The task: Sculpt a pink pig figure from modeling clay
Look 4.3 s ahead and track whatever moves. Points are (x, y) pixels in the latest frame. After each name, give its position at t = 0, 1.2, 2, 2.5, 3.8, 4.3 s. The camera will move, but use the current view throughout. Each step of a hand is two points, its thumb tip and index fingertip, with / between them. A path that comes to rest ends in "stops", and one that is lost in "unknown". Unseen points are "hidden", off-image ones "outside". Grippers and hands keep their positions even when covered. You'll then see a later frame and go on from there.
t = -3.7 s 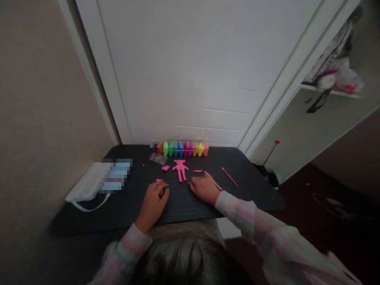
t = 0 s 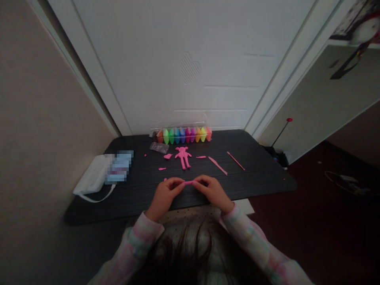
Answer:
short pink clay strip: (201, 157) (201, 157) (201, 157) (201, 157) (195, 168) hidden
right hand: (193, 183)/(193, 185) (194, 183)/(192, 183) (197, 181)/(194, 183) (200, 180)/(199, 179) (197, 170)/(196, 169) (188, 184)/(188, 183)

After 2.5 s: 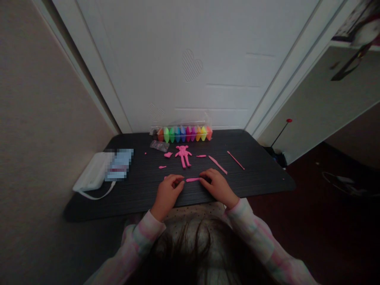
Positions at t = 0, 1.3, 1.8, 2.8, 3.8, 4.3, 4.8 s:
large pink clay piece: (193, 180) (195, 179) (187, 180) (184, 176) (183, 176) (184, 179) (186, 183)
short pink clay strip: (202, 156) (195, 166) hidden hidden hidden hidden hidden
right hand: (200, 179)/(199, 178) (197, 168)/(196, 168) (188, 183)/(188, 181) (183, 183)/(182, 175) (185, 178)/(185, 176) (184, 182)/(184, 181) (181, 185)/(186, 185)

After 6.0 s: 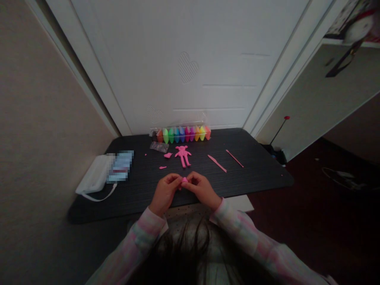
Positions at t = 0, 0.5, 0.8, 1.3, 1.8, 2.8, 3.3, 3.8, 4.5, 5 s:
large pink clay piece: (185, 181) (184, 178) (183, 180) (182, 181) (183, 179) (184, 180) (182, 180) (177, 179) (143, 169) (165, 182)
left hand: (183, 179)/(181, 180) (183, 179)/(185, 177) (184, 180)/(183, 178) (183, 181)/(182, 181) (184, 180)/(184, 177) (185, 181)/(185, 176) (184, 181)/(181, 179) (178, 175)/(180, 176) (149, 166)/(147, 163) (168, 183)/(170, 178)
right hand: (182, 184)/(187, 186) (183, 179)/(183, 181) (180, 183)/(181, 182) (181, 184)/(181, 176) (185, 178)/(184, 176) (183, 184)/(183, 180) stops

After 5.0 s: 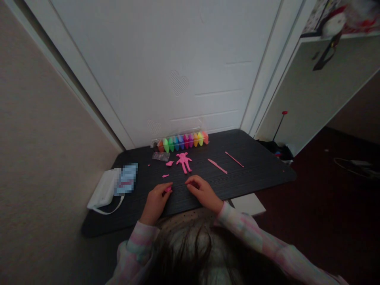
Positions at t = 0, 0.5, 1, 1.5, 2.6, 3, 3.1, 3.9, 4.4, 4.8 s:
large pink clay piece: (169, 190) (163, 182) (153, 190) (155, 193) (179, 189) (189, 188) (189, 188) (175, 189) (185, 185) (187, 187)
left hand: (171, 190)/(173, 185) (164, 179)/(164, 176) (150, 176)/(150, 190) (152, 176)/(155, 195) (188, 170)/(193, 170) (182, 172)/(190, 163) (182, 172)/(191, 164) (161, 173)/(177, 162) (186, 185)/(188, 185) (187, 186)/(190, 186)
right hand: (188, 186)/(186, 185) (188, 186)/(186, 185) (188, 187)/(186, 186) (188, 187)/(186, 186) (193, 162)/(187, 157) (195, 161)/(188, 156) (195, 160)/(188, 155) (176, 191)/(175, 187) (187, 189)/(183, 185) (185, 191)/(181, 186)

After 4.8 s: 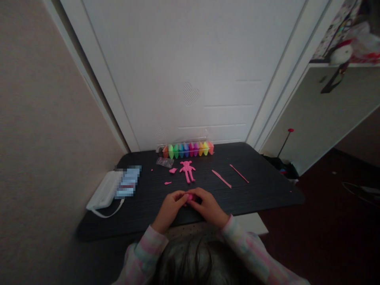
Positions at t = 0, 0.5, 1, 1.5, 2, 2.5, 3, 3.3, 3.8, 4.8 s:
large pink clay piece: (190, 197) (189, 198) (189, 199) (189, 198) (188, 197) (188, 196) (188, 196) (187, 197) (198, 196) (201, 199)
left hand: (191, 196)/(193, 197) (192, 198)/(194, 199) (192, 199)/(194, 201) (190, 198)/(192, 202) (190, 197)/(190, 200) (190, 198)/(189, 195) (190, 199)/(189, 196) (189, 199)/(188, 198) (179, 190)/(182, 191) (181, 192)/(183, 194)
right hand: (188, 202)/(185, 196) (189, 202)/(185, 197) (188, 204)/(185, 198) (189, 202)/(186, 196) (189, 201)/(188, 196) (190, 201)/(188, 195) (189, 199)/(188, 197) (188, 200)/(187, 197) (197, 197)/(199, 200) (193, 183)/(196, 184)

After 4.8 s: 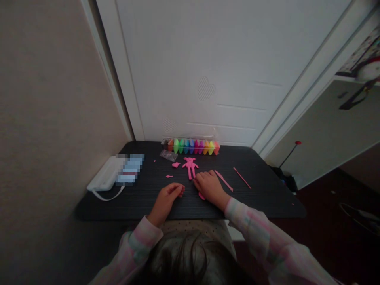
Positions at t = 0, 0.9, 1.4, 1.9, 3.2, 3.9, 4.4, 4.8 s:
large pink clay piece: (202, 196) (201, 196) (201, 196) (201, 195) (191, 190) (190, 194) (190, 191) (191, 195)
left hand: (184, 187)/(185, 188) (184, 187)/(185, 189) (183, 187)/(185, 189) (184, 187)/(185, 189) (187, 190)/(187, 188) (190, 194)/(189, 193) (187, 192)/(186, 188) (190, 196)/(189, 195)
right hand: (195, 179)/(197, 181) (188, 181)/(190, 180) (191, 174)/(194, 176) (200, 199)/(201, 195) (198, 190)/(197, 189) (192, 195)/(190, 194) (195, 194)/(193, 193) (191, 197)/(189, 196)

